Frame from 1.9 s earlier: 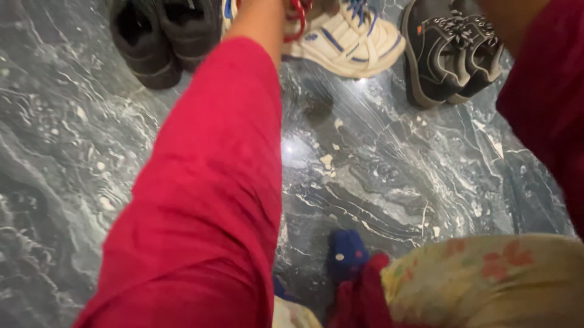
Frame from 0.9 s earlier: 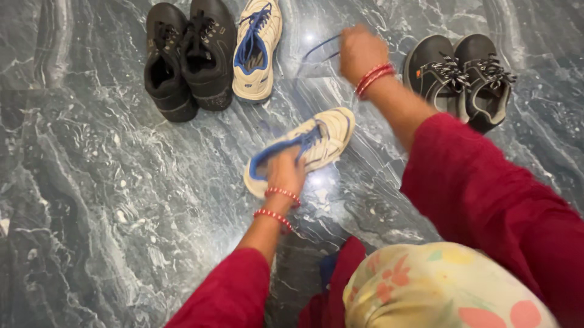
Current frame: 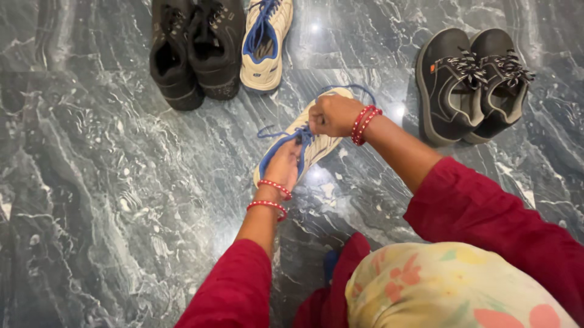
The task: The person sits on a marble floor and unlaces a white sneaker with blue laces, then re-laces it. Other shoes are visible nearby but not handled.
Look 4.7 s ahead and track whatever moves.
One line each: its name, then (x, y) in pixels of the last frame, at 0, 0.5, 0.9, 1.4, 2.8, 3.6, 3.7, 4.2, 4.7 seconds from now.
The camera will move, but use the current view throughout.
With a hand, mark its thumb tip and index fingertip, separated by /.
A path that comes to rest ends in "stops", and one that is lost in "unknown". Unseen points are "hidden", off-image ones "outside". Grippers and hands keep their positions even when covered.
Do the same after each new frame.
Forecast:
white sneaker with blue lining: (302, 141) (303, 137) (304, 139) (311, 126) (309, 127) stops
blue shoelace: (306, 132) (305, 129) (305, 129) (315, 117) (339, 106) (341, 96) (337, 100) (324, 113) (321, 111)
left hand: (301, 145)/(306, 138) (307, 145)/(308, 135) (307, 143)/(309, 133) (316, 130)/(317, 131) (309, 136)/(310, 134) (310, 140)/(308, 132) (310, 141)/(308, 133) (310, 144)/(310, 138) (313, 144)/(310, 138)
right hand: (315, 129)/(316, 125) (302, 134)/(306, 129) (305, 123)/(309, 132) (311, 118)/(318, 124) (375, 63)/(377, 58) (400, 22)/(405, 23) (368, 56)/(372, 49) (325, 123)/(321, 118) (315, 131)/(325, 130)

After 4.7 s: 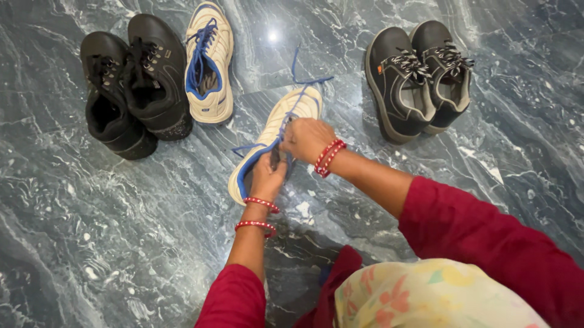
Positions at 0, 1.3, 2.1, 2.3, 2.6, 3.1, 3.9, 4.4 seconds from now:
blue shoelace: (285, 126) (281, 122) (283, 127) (309, 111) (285, 128) (305, 141) (282, 138) (282, 137)
left hand: (285, 159)/(281, 153) (278, 152)/(277, 138) (275, 154)/(273, 138) (273, 153)/(269, 138) (273, 152)/(271, 138) (273, 153)/(269, 136) (279, 157)/(276, 138) (282, 156)/(281, 140)
right hand: (283, 147)/(293, 143) (303, 92)/(300, 103) (317, 108)/(314, 104) (371, 56)/(374, 56) (291, 144)/(292, 132) (345, 60)/(350, 60) (276, 131)/(282, 130) (285, 106)/(284, 109)

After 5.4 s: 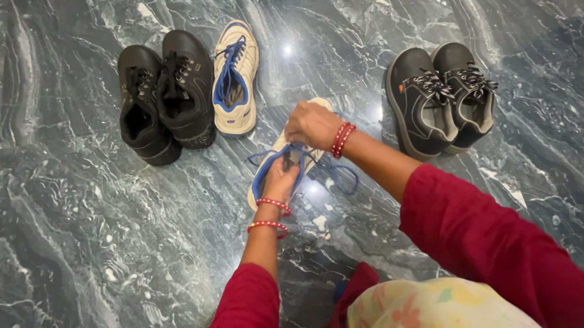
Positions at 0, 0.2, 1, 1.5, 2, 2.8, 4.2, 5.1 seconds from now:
blue shoelace: (303, 149) (300, 137) (307, 124) (316, 121) (324, 118) (321, 121) (321, 124) (294, 143)
right hand: (293, 141)/(291, 135) (308, 100)/(305, 98) (328, 73)/(329, 72) (303, 135)/(305, 129) (294, 142)/(291, 127) (302, 132)/(307, 129) (282, 143)/(294, 158) (276, 136)/(265, 141)

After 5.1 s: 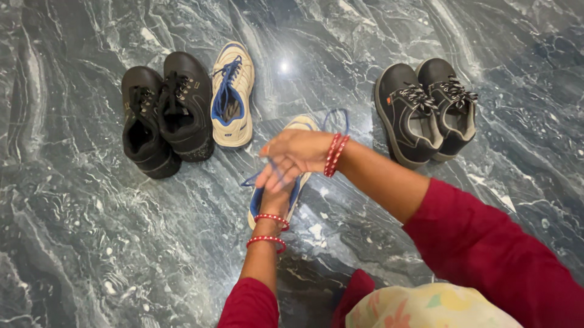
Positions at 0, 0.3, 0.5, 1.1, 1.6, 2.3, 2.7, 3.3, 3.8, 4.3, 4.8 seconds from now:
blue shoelace: (287, 159) (287, 152) (290, 155) (262, 157) (264, 175) (200, 193) (250, 185) (253, 186) (260, 179) (282, 162) (283, 162)
right hand: (270, 153)/(260, 159) (287, 135)/(288, 134) (295, 158)/(294, 157) (216, 121)/(221, 129) (291, 168)/(286, 165) (189, 129)/(184, 127) (288, 160)/(290, 154) (286, 152)/(296, 160) (277, 148)/(283, 151) (293, 121)/(291, 124) (293, 146)/(289, 137)

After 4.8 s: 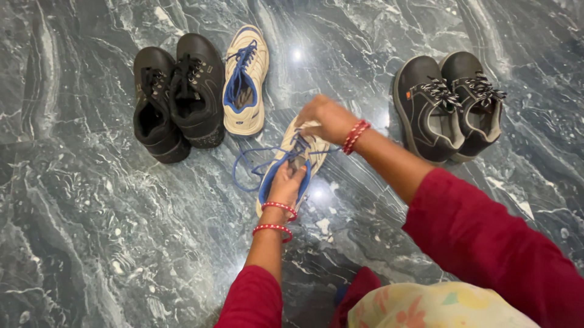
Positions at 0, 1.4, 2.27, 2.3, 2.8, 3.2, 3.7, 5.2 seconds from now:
blue shoelace: (294, 149) (308, 142) (315, 137) (315, 137) (314, 137) (314, 137) (317, 139) (313, 145)
right hand: (306, 132)/(302, 123) (292, 137)/(292, 136) (310, 131)/(312, 126) (307, 136)/(310, 132) (305, 134)/(312, 143) (308, 131)/(315, 133) (303, 137)/(305, 135) (300, 137)/(301, 136)

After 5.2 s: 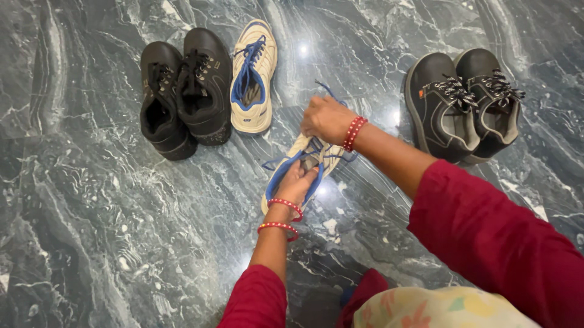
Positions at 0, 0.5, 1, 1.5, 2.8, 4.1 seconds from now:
blue shoelace: (321, 141) (332, 133) (333, 138) (337, 133) (353, 121) (357, 117)
left hand: (316, 169)/(310, 156) (317, 171)/(309, 157) (319, 174)/(310, 160) (319, 175)/(313, 160) (331, 173)/(325, 167) (318, 172)/(314, 158)
right hand: (308, 133)/(309, 132) (353, 73)/(347, 64) (327, 94)/(322, 95) (322, 120)/(317, 114) (336, 172)/(345, 169) (322, 158)/(326, 158)

